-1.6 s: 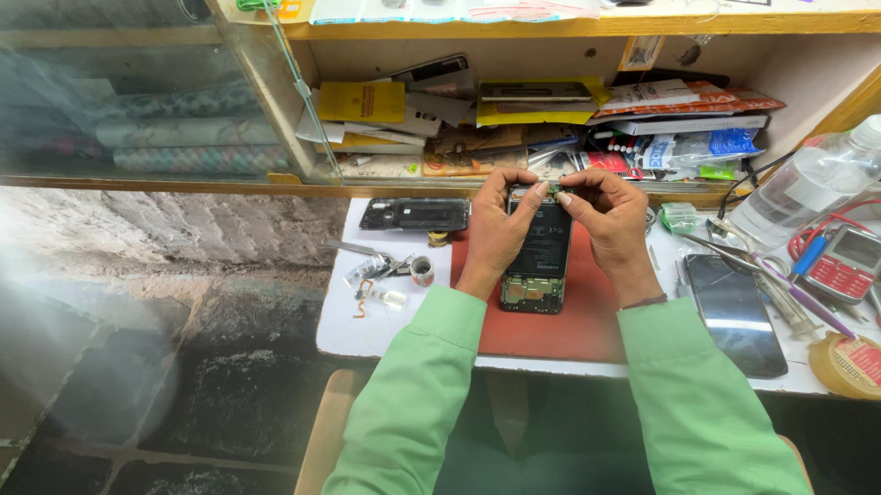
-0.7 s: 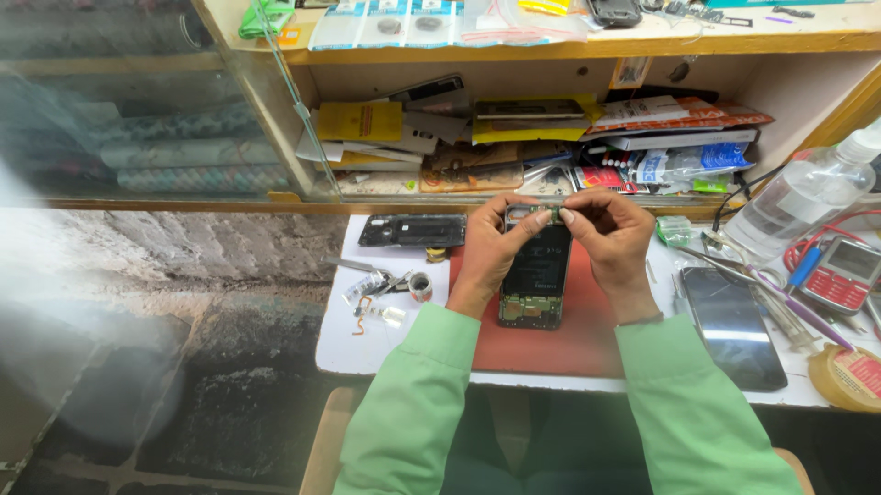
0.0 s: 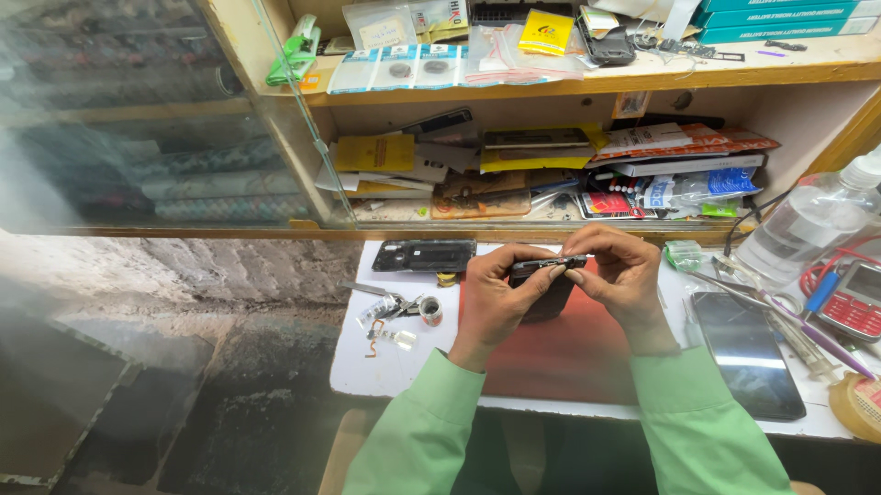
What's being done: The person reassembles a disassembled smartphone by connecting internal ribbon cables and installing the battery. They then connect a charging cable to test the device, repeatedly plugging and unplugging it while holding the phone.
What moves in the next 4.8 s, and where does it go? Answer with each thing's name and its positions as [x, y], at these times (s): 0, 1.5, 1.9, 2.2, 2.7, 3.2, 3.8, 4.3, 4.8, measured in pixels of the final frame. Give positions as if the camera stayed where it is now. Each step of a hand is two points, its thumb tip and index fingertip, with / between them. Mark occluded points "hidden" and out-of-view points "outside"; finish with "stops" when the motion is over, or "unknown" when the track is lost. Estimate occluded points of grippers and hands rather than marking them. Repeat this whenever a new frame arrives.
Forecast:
black phone battery: [545, 292] [548, 329] [620, 332] [602, 330] stops
left hand: [556, 269]/[555, 257] [539, 238]/[534, 228] [546, 240]/[542, 230] [543, 238]/[537, 229] [542, 236]/[536, 228] [539, 239]/[539, 232] [536, 235]/[535, 228] stops
right hand: [570, 275]/[571, 254] [562, 348]/[562, 325] [638, 341]/[646, 323] [631, 279]/[630, 274] [569, 228]/[559, 218] [561, 243]/[563, 228] [553, 247]/[557, 226] [554, 246]/[557, 226] [561, 240]/[558, 227]

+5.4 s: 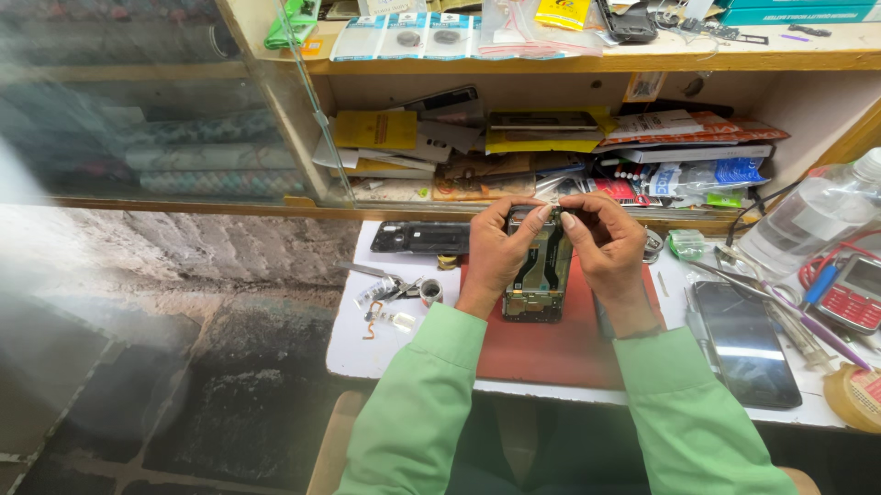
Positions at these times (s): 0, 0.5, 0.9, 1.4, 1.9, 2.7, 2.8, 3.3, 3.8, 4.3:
opened smartphone chassis: [537, 264] [539, 268] [556, 277] [538, 322] [536, 339] [534, 332] stops
black phone battery: [604, 313] [604, 313] [604, 313] [604, 313] [627, 311] [691, 326] [697, 345] [664, 363] [645, 360] [548, 332]
left hand: [546, 210]/[547, 206] [536, 216]/[540, 204] [543, 346]/[507, 241] [506, 361]/[505, 279] [494, 370]/[510, 299] [523, 319]/[537, 308] [530, 311]/[536, 306] [523, 311]/[531, 304] [533, 305]/[533, 300] [526, 291]/[523, 289]
right hand: [563, 218]/[564, 204] [565, 220]/[567, 206] [607, 253]/[615, 246] [656, 325]/[662, 317] [597, 320]/[649, 294] [715, 347]/[732, 303] [710, 370]/[722, 312] [697, 364]/[696, 335] [672, 361]/[678, 333] [566, 323]/[571, 292]

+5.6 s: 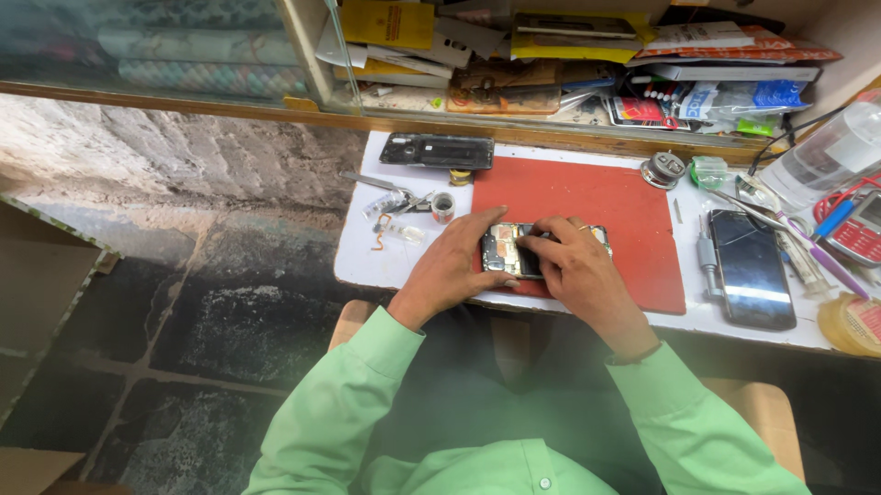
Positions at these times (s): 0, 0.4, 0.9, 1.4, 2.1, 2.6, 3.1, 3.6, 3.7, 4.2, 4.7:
opened smartphone chassis: [542, 252] [543, 251] [544, 249] [541, 250] [555, 189] [567, 187] stops
black phone battery: [540, 256] [538, 255] [538, 253] [553, 249] [564, 202] stops
left hand: [512, 285]/[501, 208] [513, 286]/[500, 206] [512, 283]/[502, 207] [511, 282]/[504, 216] [542, 199]/[508, 153] [567, 179]/[566, 158] [573, 180]/[568, 158] [573, 179]/[567, 161] stops
right hand: [542, 255]/[523, 239] [546, 254]/[520, 241] [541, 257]/[519, 241] [558, 265]/[551, 211] [563, 198]/[568, 168] [601, 157]/[608, 137] [589, 152]/[610, 120] [594, 152]/[612, 133] [595, 165]/[604, 155] [591, 163]/[597, 149] [588, 162]/[591, 150]

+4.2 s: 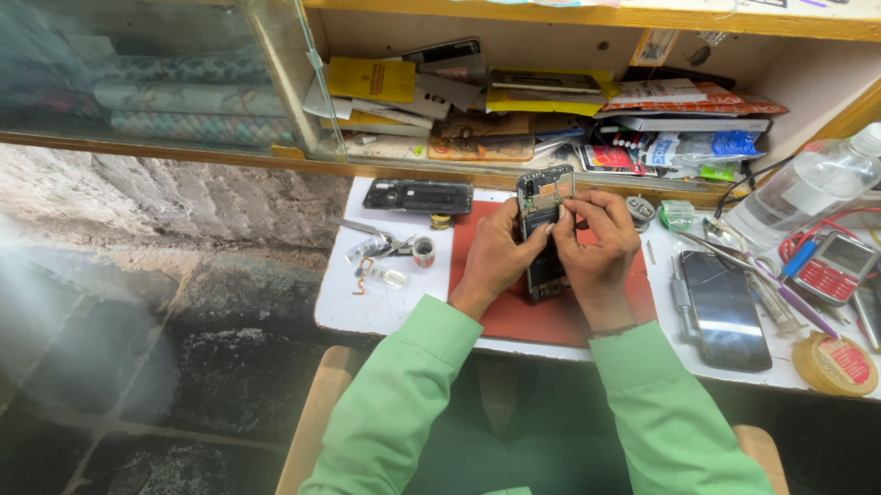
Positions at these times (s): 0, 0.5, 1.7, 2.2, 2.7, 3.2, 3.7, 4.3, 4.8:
left hand: [548, 226]/[540, 212] [548, 227]/[542, 212] [541, 225]/[543, 202] [538, 225]/[540, 204] [542, 225]/[537, 193] stops
right hand: [563, 211]/[568, 199] [561, 210]/[563, 200] [572, 208]/[579, 184] [572, 211]/[577, 185] [575, 212]/[579, 186] [567, 208]/[581, 177] stops

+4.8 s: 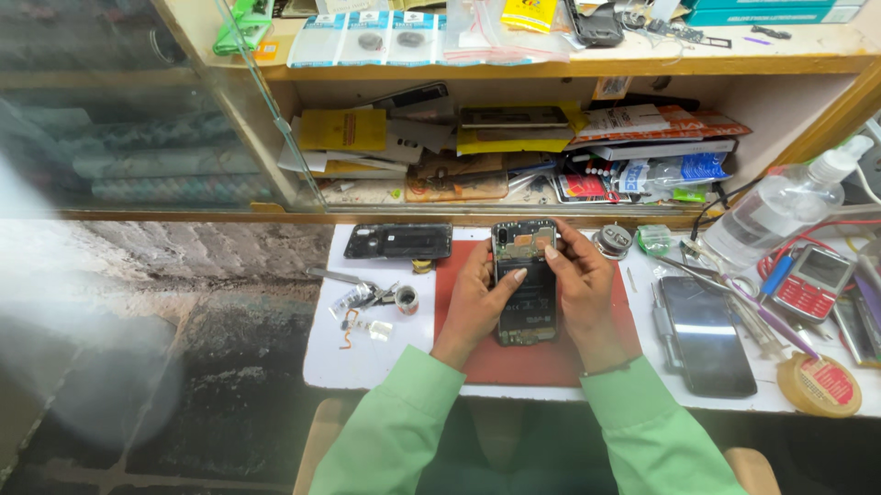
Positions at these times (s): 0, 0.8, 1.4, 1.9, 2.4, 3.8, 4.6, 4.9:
left hand: [521, 273]/[512, 239] [527, 265]/[520, 236] [531, 265]/[526, 246] [532, 263]/[527, 247] [530, 264]/[524, 251] [530, 264]/[528, 251] [523, 258]/[524, 242] [519, 254]/[518, 231]
right hand: [550, 251]/[552, 220] [544, 246]/[555, 219] [546, 248]/[553, 222] [546, 258]/[555, 239] [547, 257]/[550, 245] [552, 269]/[542, 246] [556, 271]/[563, 242] [542, 320]/[543, 258]

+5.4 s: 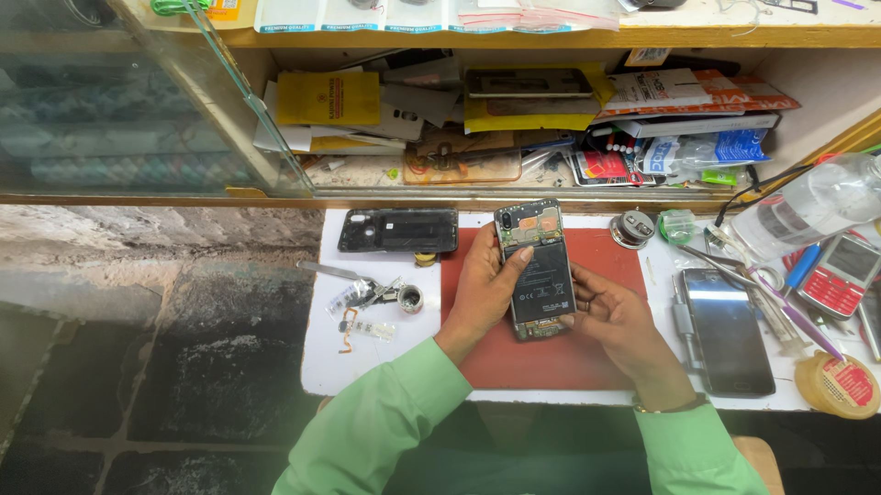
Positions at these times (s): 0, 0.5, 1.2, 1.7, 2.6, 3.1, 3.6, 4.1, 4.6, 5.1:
right hand: [567, 320]/[559, 264] [565, 323]/[555, 271] [557, 237]/[556, 215] [553, 235]/[553, 210] [561, 239]/[563, 209] [554, 238]/[559, 208] [550, 240]/[558, 208] [546, 241]/[553, 209] [543, 240]/[550, 209] [541, 241]/[545, 210]

